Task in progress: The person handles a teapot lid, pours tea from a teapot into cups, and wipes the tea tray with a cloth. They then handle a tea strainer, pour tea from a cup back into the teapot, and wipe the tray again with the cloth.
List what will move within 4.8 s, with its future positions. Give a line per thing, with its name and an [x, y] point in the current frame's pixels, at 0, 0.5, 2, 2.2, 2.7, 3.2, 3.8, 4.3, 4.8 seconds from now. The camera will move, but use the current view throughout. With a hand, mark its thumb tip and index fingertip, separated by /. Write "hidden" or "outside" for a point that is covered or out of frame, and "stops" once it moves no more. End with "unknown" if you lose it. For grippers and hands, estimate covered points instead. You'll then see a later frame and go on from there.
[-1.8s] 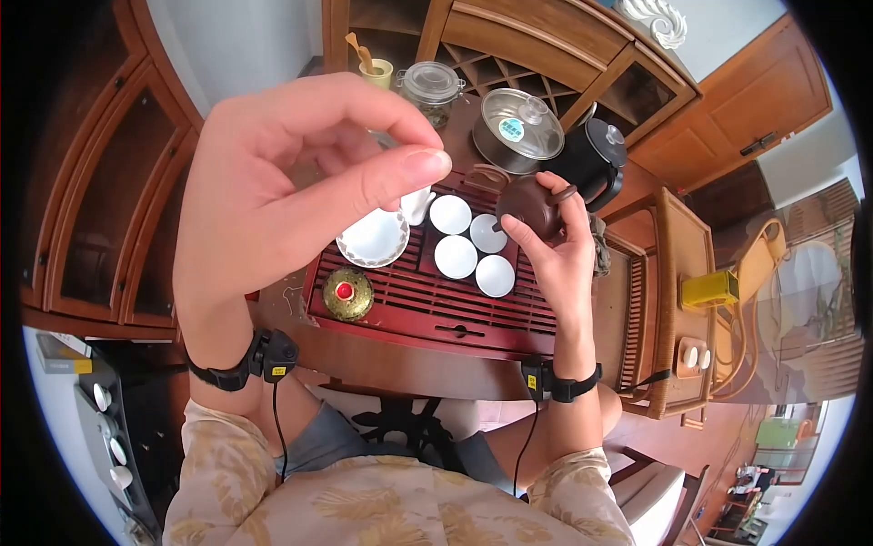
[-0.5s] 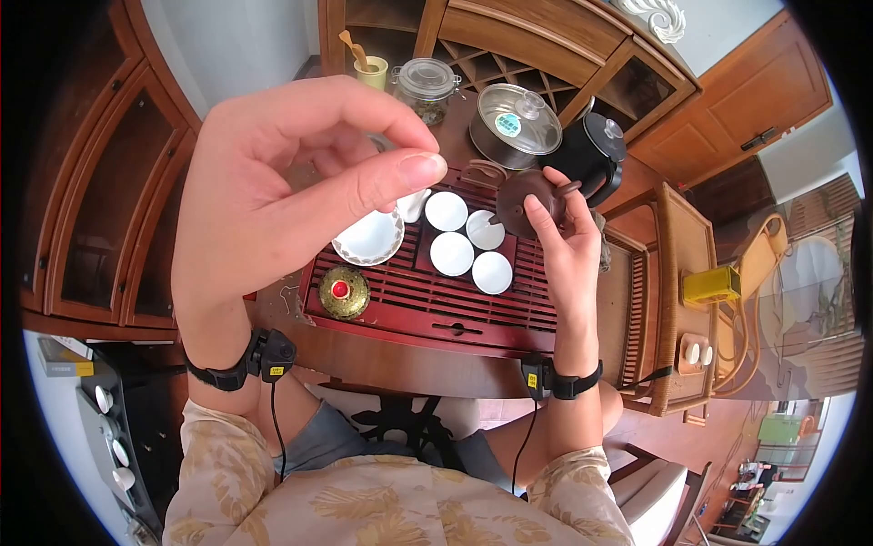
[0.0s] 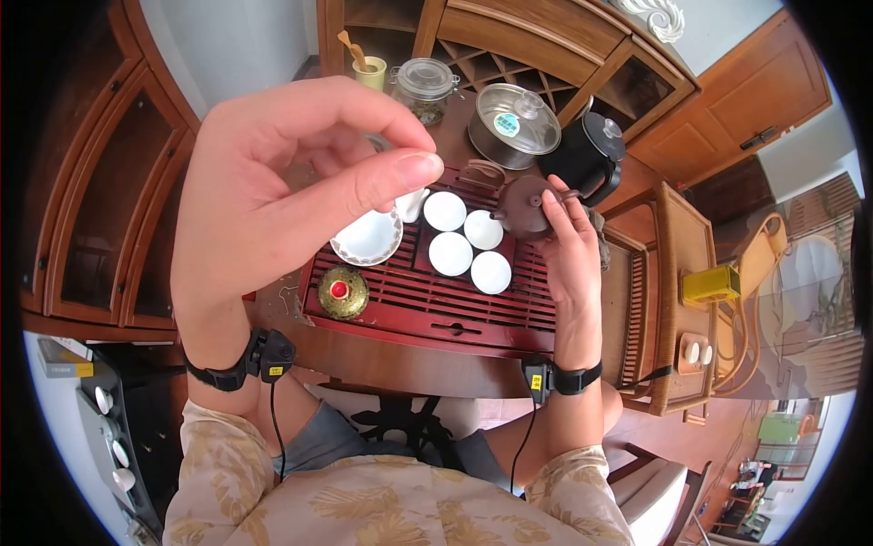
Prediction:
brown clay teapot: [529, 206] [548, 208] [548, 238] [547, 239] [546, 240] [542, 240] [503, 218] [492, 223] [494, 223]
left hand: [391, 171]/[417, 153] [393, 168]/[417, 154] [391, 175]/[418, 157] [391, 172]/[417, 155] [391, 172]/[417, 156] [391, 172]/[417, 157] [377, 163]/[400, 143] [386, 164]/[404, 143] [390, 168]/[408, 150]
right hand: [547, 197]/[546, 177] [582, 192]/[557, 180] [528, 234]/[546, 203] [522, 239]/[542, 204] [517, 243]/[541, 203] [515, 243]/[537, 205] [474, 225]/[498, 184] [474, 216]/[486, 185] [477, 214]/[490, 184]

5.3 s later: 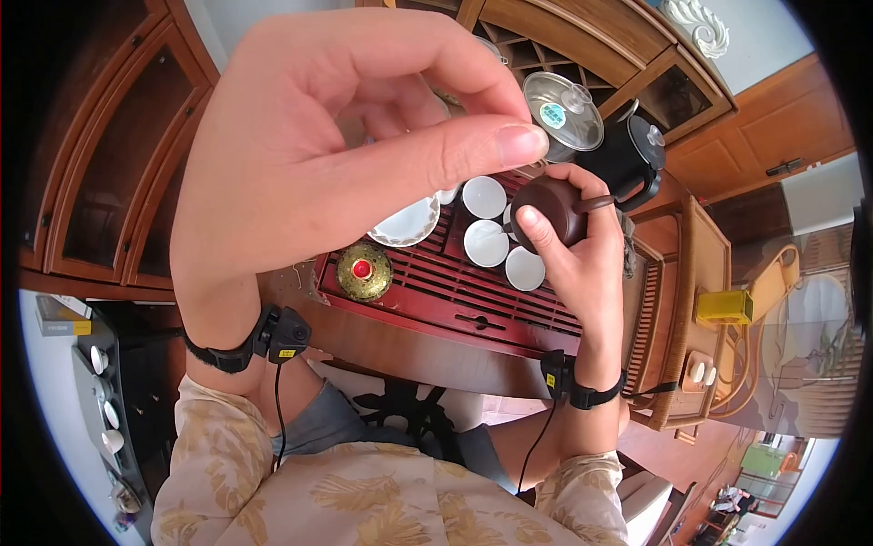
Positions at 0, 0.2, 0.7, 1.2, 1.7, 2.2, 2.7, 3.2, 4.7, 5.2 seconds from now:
brown clay teapot: [547, 214] [547, 214] [556, 199] [556, 175] [562, 170] [565, 176] [564, 177] [592, 194] [617, 228] [594, 259]
left hand: [464, 143]/[488, 123] [465, 143]/[488, 123] [467, 132]/[484, 104] [414, 105]/[421, 79] [315, 75]/[328, 37] [292, 87]/[305, 42] [295, 84]/[309, 43] [378, 88]/[401, 53] [409, 94]/[445, 93] [452, 115]/[477, 117]
right hand: [515, 213]/[553, 172] [511, 219]/[553, 174] [522, 199]/[560, 161] [522, 159]/[538, 128] [520, 153]/[538, 122] [520, 154]/[543, 123] [505, 167]/[545, 124] [568, 179]/[599, 150] [669, 202]/[622, 178] [580, 246]/[599, 216]

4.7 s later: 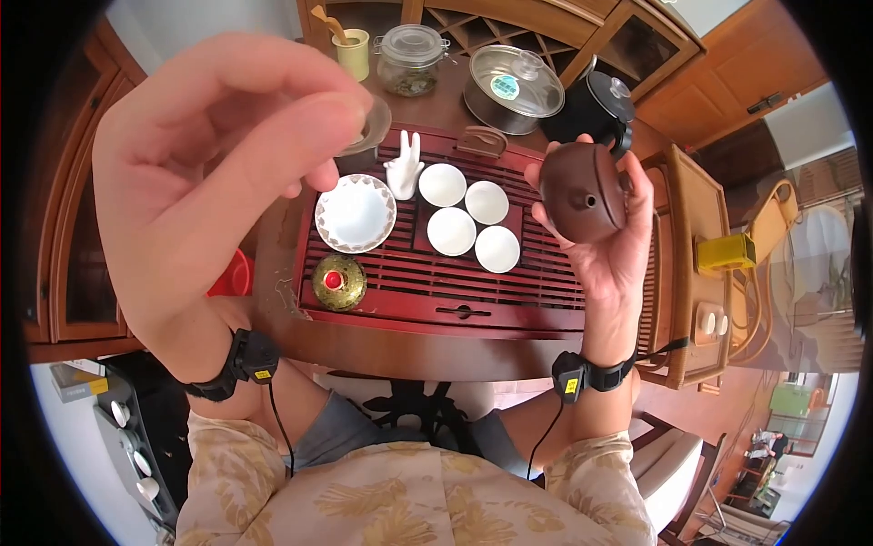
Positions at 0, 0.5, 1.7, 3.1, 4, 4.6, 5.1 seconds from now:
brown clay teapot: [582, 191] [575, 237] [560, 225] [539, 203] [626, 225] [620, 225] [628, 228]
left hand: [288, 117]/[326, 102] [333, 124]/[365, 115] [336, 136]/[367, 121] [368, 156]/[393, 138] [357, 160]/[389, 138] [358, 165]/[392, 145] [372, 170]/[400, 151]
right hand: [636, 154]/[579, 137] [543, 218]/[557, 183] [558, 186]/[549, 171] [548, 177]/[553, 154] [626, 195]/[610, 181] [629, 203]/[607, 195] [635, 204]/[609, 192]

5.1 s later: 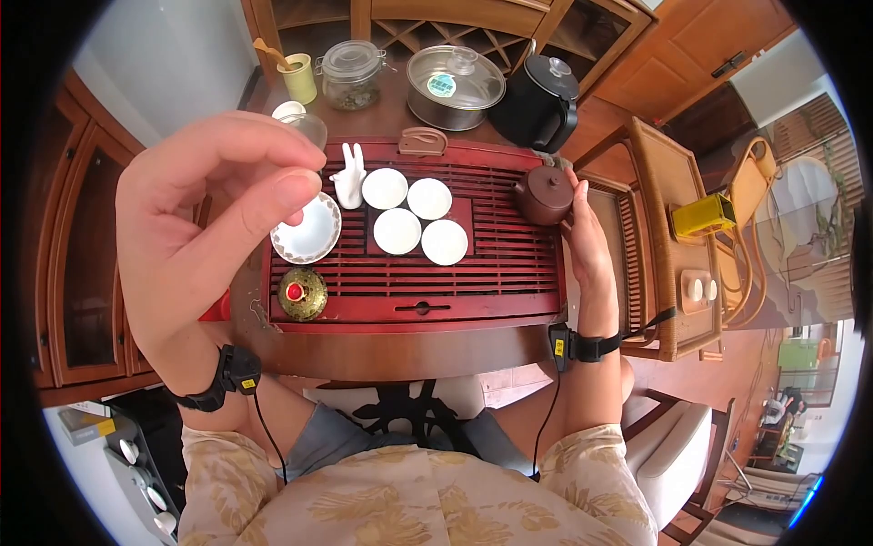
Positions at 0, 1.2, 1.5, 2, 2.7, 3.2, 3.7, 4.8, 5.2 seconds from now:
brown clay teapot: [544, 195] [537, 196] [513, 187] stops
left hand: [275, 184]/[294, 163] [287, 199]/[309, 176] [300, 209]/[316, 177] [346, 222]/[357, 190] [443, 274]/[461, 231] [273, 142]/[286, 139] [283, 132]/[275, 147] [197, 127]/[198, 122] [169, 129]/[174, 122]
right hand: [586, 178]/[562, 171] [570, 186]/[571, 213] [596, 177]/[593, 202] [646, 159]/[536, 167] [680, 254]/[443, 173] [502, 190]/[506, 155] [441, 254]/[449, 188] [421, 213]/[430, 163] [432, 269]/[440, 189]

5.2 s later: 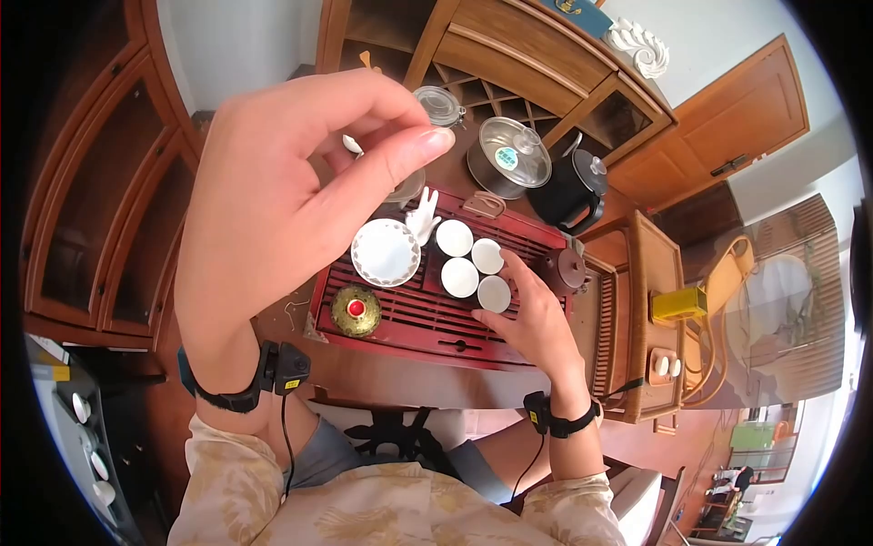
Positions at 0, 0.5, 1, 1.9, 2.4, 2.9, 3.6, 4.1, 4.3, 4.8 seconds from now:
small white teacup: [494, 293] [533, 266] [529, 242] stops
small white teacup: [487, 255] [487, 255] [487, 255] [498, 238] [502, 231] hidden hidden [501, 230] stops
small white teacup: [454, 238] [454, 238] [454, 238] [454, 238] [454, 238] [454, 238] [468, 216] stops
small white teacup: [460, 277] [460, 277] [460, 277] [460, 277] [460, 277] [460, 277] [460, 277] [460, 277] [460, 276] [477, 253]
left hand: [420, 141]/[414, 134] [402, 140]/[397, 134] [412, 146]/[406, 135] [417, 148]/[409, 134] [422, 150]/[413, 135] [417, 145]/[410, 134] [418, 150]/[411, 138] [425, 152]/[415, 139] stops
right hand: [481, 314]/[505, 251] [521, 280]/[544, 227] [519, 254]/[539, 207] [496, 262]/[503, 206] [497, 249]/[512, 202] [441, 252]/[459, 198] [454, 228]/[469, 186] [452, 295]/[475, 235] [452, 296]/[471, 239] [469, 272]/[487, 220]

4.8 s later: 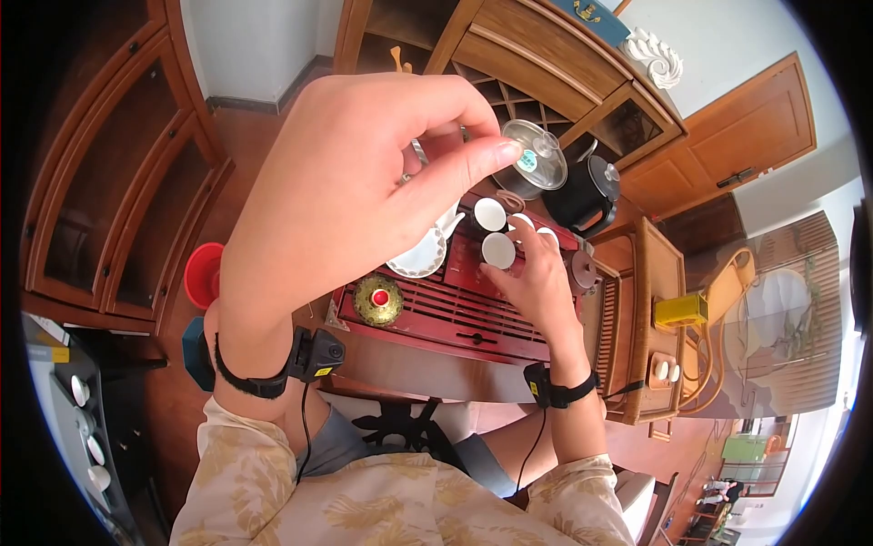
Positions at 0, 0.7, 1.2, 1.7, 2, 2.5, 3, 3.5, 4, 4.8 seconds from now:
folded brown cloth: [510, 201] [510, 201] [515, 196] [564, 204] [565, 290] [513, 284] [520, 290] [538, 302] [557, 305] [548, 305]
left hand: [485, 154]/[474, 141] [484, 155]/[476, 140] [472, 145]/[467, 136] [484, 151]/[475, 141] [489, 159]/[483, 149] [502, 175]/[495, 165] [502, 177]/[500, 165] [505, 177]/[499, 167] [507, 177]/[501, 168] [510, 182]/[500, 174]
right hand: [489, 268]/[509, 219] [499, 257]/[516, 220] [513, 204]/[515, 194] [564, 212]/[568, 200] [541, 295]/[548, 268] [476, 294]/[476, 285] [485, 296]/[487, 285] [517, 304]/[518, 295] [541, 306]/[543, 295] [525, 316]/[526, 305]

